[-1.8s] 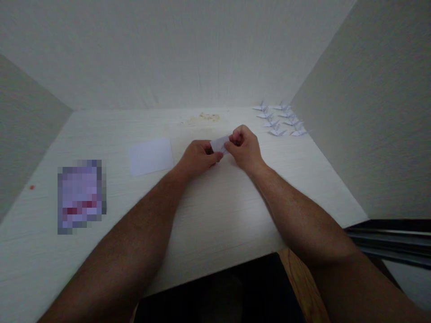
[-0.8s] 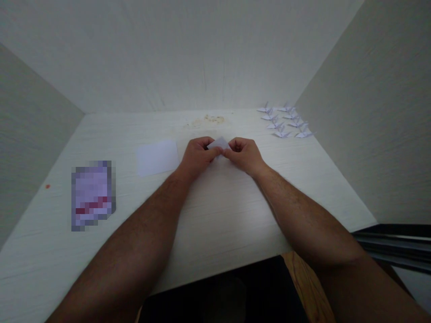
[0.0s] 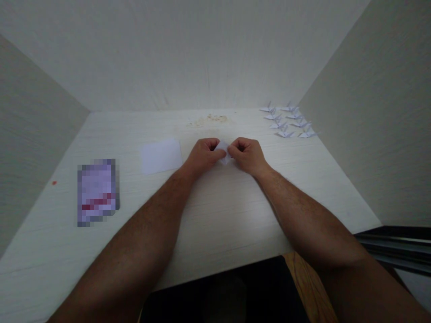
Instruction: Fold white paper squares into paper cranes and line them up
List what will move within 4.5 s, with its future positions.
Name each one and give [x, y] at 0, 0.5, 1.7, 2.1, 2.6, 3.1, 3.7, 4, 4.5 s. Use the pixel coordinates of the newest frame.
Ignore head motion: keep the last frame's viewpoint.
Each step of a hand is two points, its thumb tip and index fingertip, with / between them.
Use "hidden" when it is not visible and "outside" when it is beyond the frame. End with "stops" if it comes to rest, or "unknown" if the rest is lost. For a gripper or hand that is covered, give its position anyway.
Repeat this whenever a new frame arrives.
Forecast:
folded white paper square: [224, 152] [224, 150] [221, 142] [225, 143] [222, 143] [225, 144] [223, 142] [221, 143] [219, 142]
left hand: [225, 154]/[222, 156] [224, 151]/[221, 153] [220, 144]/[216, 147] [225, 146]/[219, 148] [222, 144]/[218, 147] [225, 148]/[221, 149] [222, 143]/[215, 150] [221, 141]/[214, 148] [217, 138]/[212, 146]
right hand: [228, 148]/[231, 154] [225, 148]/[229, 153] [222, 158]/[227, 152] [220, 154]/[229, 157] [218, 159]/[228, 157] [221, 153]/[230, 157] [217, 153]/[222, 152] [217, 148]/[225, 151] [215, 146]/[225, 150]

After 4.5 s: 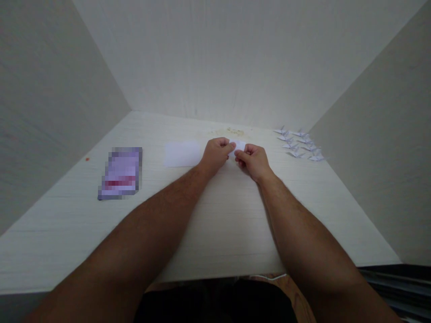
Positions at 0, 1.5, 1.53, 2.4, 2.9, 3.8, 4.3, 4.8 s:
left hand: [236, 145]/[230, 151] [232, 142]/[233, 143] [232, 143]/[233, 140] [235, 145]/[234, 147] stops
right hand: [233, 151]/[240, 157] [235, 149]/[243, 154] [236, 149]/[243, 153] [237, 146]/[239, 149] [237, 149]/[237, 146] [240, 151]/[239, 147] stops

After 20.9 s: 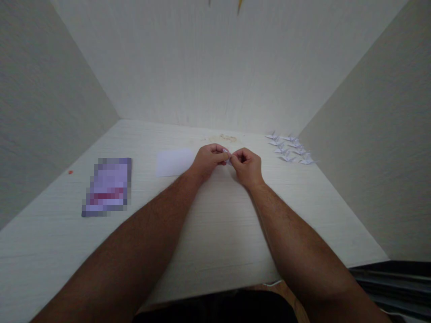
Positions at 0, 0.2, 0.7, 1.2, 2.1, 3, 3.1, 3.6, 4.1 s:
right hand: [231, 156]/[233, 161] [232, 156]/[233, 161] [230, 156]/[232, 162] [231, 156]/[232, 161] [233, 155]/[235, 159] [233, 158]/[234, 153] stops

